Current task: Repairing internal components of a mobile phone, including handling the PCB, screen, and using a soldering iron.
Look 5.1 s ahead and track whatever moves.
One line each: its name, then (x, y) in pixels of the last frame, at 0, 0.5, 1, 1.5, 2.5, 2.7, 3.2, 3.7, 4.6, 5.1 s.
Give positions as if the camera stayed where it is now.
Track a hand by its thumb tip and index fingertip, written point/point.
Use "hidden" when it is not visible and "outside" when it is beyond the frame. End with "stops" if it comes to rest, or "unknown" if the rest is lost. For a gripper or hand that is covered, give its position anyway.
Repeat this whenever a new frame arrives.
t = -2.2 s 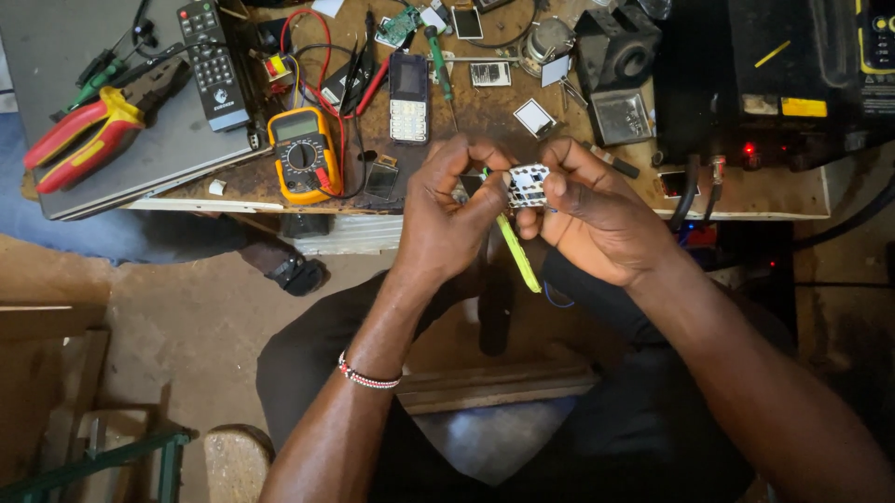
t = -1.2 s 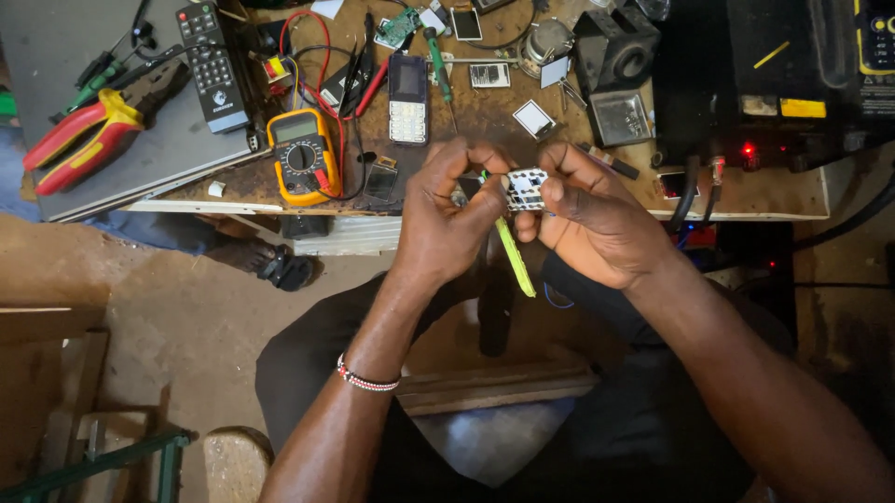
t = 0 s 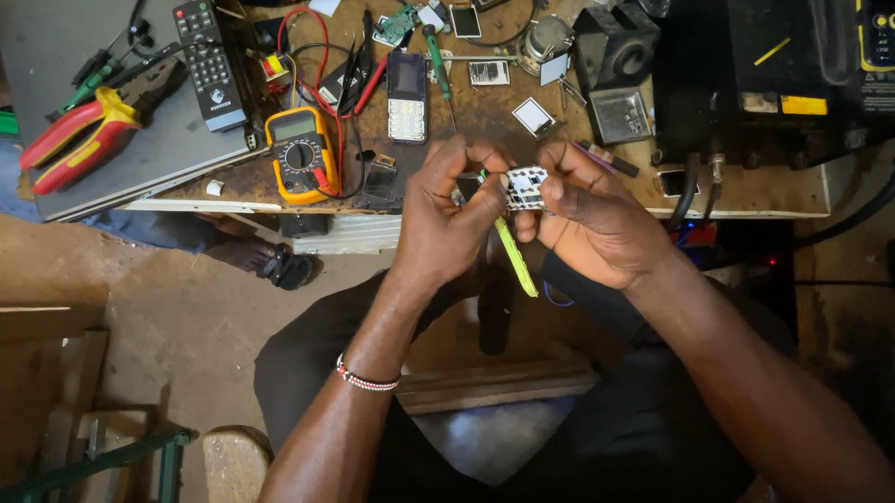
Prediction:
black phone battery with green edge: hidden hidden hidden (520, 157) (504, 169) (503, 167) (507, 172) (516, 179) (525, 190) (531, 189)
phone circuit board with attached screen: (524, 187) (523, 188) (530, 170) (516, 190) (494, 209) (496, 212) (501, 215) (507, 219) (509, 183) (514, 180)
lime green phone front casing: (516, 253) (515, 253) (519, 232) (523, 221) (531, 200) (531, 183) (526, 212) (532, 217) (534, 229) (540, 233)
left hand: (494, 180)/(502, 173) (493, 182)/(501, 174) (470, 159)/(476, 133) (507, 173)/(509, 154) (497, 176)/(501, 163) (495, 178)/(501, 163) (501, 182)/(507, 161) (509, 190)/(515, 163) (525, 196)/(533, 170) (525, 198)/(535, 175)
right hand: (547, 192)/(545, 181) (549, 190)/(544, 181) (561, 171)/(551, 152) (496, 204)/(531, 147) (493, 211)/(514, 142) (499, 206)/(515, 146) (535, 168)/(520, 145) (543, 160)/(534, 150) (546, 171)/(536, 167) (554, 158)/(541, 158)

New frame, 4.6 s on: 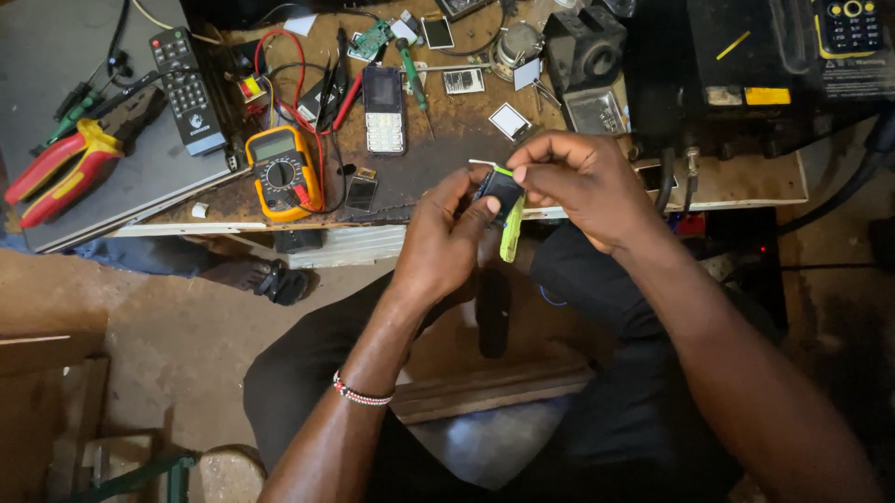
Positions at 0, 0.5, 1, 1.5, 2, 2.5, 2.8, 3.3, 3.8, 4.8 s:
black phone battery with green edge: (501, 190) (506, 189) (502, 188) (499, 183) (489, 174) (493, 173) (495, 172) (492, 172) stops
phone circuit board with attached screen: (484, 184) (488, 182) (486, 183) (483, 179) (486, 214) (489, 210) (492, 209) (491, 212) (488, 207) (486, 206)
lime green phone front casing: (512, 228) (517, 232) (511, 234) (515, 232) (514, 230) (527, 229) (532, 229) (529, 231) (518, 199) (518, 200)
left hand: (500, 196)/(507, 171) (501, 198)/(508, 175) (500, 197)/(508, 174) (498, 193)/(503, 169) (481, 182)/(488, 162) (471, 184)/(493, 163) (474, 191)/(495, 161) (473, 195)/(491, 162) (463, 195)/(477, 163) (467, 192)/(481, 157)
right hand: (520, 171)/(510, 168) (526, 158)/(515, 158) (518, 159)/(502, 154) (517, 165)/(508, 154) (499, 184)/(488, 147) (506, 176)/(494, 149) (510, 173)/(494, 149) (506, 181)/(500, 166) (488, 224)/(498, 179) (481, 221)/(489, 172)

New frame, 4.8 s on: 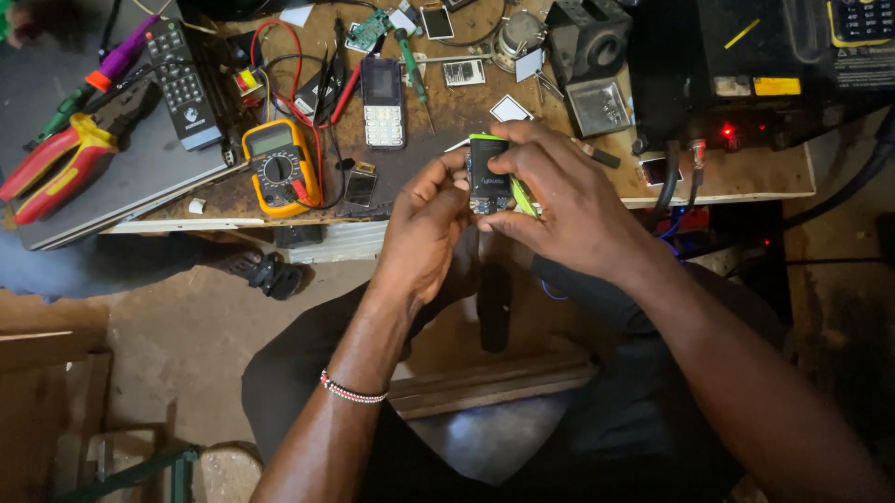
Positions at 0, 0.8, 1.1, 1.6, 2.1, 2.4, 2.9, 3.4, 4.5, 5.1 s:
phone circuit board with attached screen: (488, 203) (488, 207) (487, 206) (491, 202) (489, 202) (491, 204) (501, 165) (492, 181) (492, 187) (490, 188)
lime green phone front casing: (522, 197) (523, 203) (520, 205) (519, 196) (521, 195) (522, 199) (515, 208) (510, 219) (507, 227) (507, 227)
left hand: (469, 188)/(484, 153) (470, 189)/(487, 161) (465, 187)/(484, 164) (468, 183)/(481, 173) (467, 185)/(480, 168) (468, 187)/(484, 171) (446, 159)/(453, 149) (461, 173)/(467, 166) stops
right hand: (483, 219)/(492, 168) (486, 224)/(494, 172) (486, 222)/(496, 172) (487, 218)/(498, 172) (484, 217)/(496, 173) (486, 216)/(497, 174) (526, 168)/(528, 148) (511, 188)/(508, 166) stops

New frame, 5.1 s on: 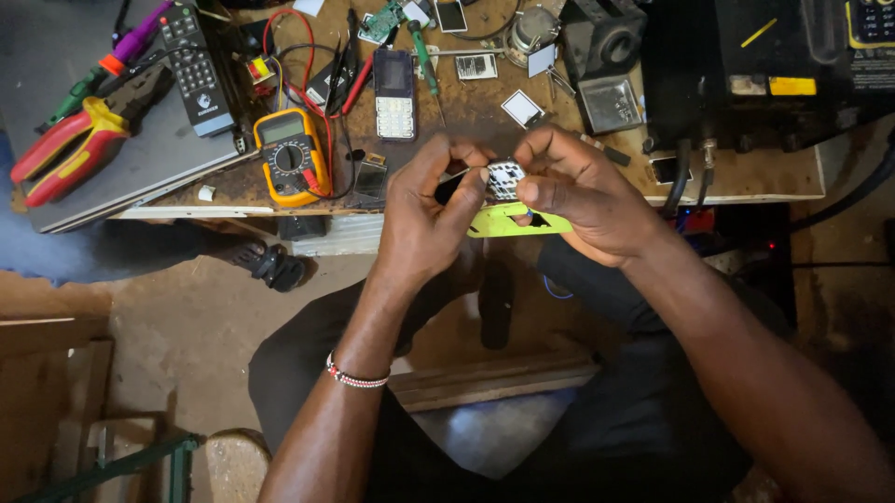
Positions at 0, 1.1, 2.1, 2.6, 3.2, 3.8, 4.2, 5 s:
phone circuit board with attached screen: (502, 182) (502, 179) (500, 180) (501, 178) (518, 151) (524, 129) (478, 184) (457, 150)
lime green phone front casing: (517, 221) (517, 220) (516, 220) (516, 221) (517, 219) (511, 190) (506, 185) (491, 196)
left hand: (479, 169)/(482, 164) (477, 168)/(480, 161) (475, 171)/(479, 164) (475, 169)/(479, 162) (445, 150)/(449, 116) (495, 163)/(495, 194) (469, 153)/(481, 150) (448, 162)/(460, 148)
right hand: (520, 186)/(514, 164) (519, 186)/(514, 161) (518, 185)/(518, 163) (519, 183)/(517, 159) (557, 135)/(536, 137) (551, 128)/(552, 122) (475, 195)/(492, 146) (487, 149)/(499, 117)

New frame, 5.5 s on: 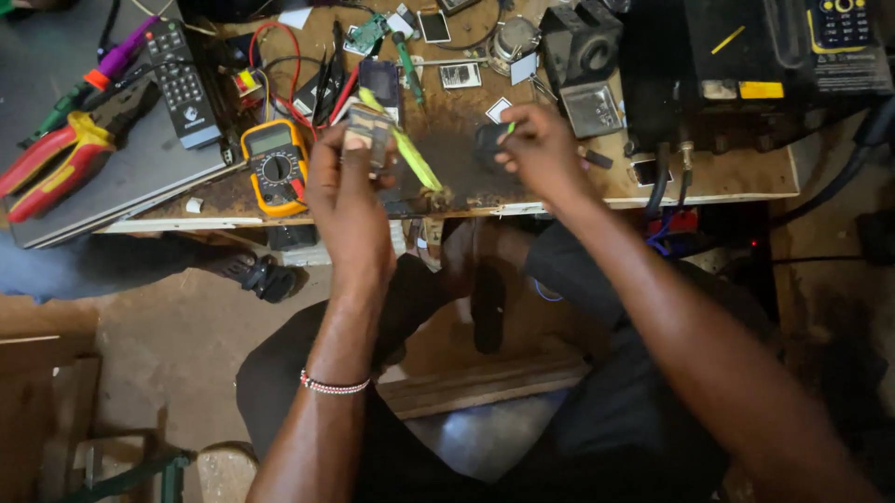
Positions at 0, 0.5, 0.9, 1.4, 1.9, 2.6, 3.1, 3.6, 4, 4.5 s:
black phone battery with green edge: (491, 142) (431, 126) stops
phone circuit board with attached screen: (371, 136) (398, 139) (428, 155) (440, 175) (440, 178) (457, 170) (474, 176) (479, 178) (477, 182) (465, 184)
lime green phone front casing: (411, 154) (449, 158) (477, 155) stops
left hand: (356, 143)/(361, 124) (381, 143)/(389, 122) (418, 164)/(426, 146) (430, 181)/(434, 179) (433, 187)/(438, 183) (455, 188)/(459, 168) (463, 200)/(468, 179) (481, 208)/(473, 197) (466, 200)/(455, 195) (427, 190)/(430, 177)
right hand: (510, 139)/(504, 116) (464, 139)/(459, 131) (482, 154)/(491, 123) (487, 159)/(494, 131) (487, 151)/(492, 124) (480, 163)/(491, 135) (497, 169)/(497, 157) (491, 178)/(489, 156) (493, 176)/(494, 160) (487, 153)/(486, 131)

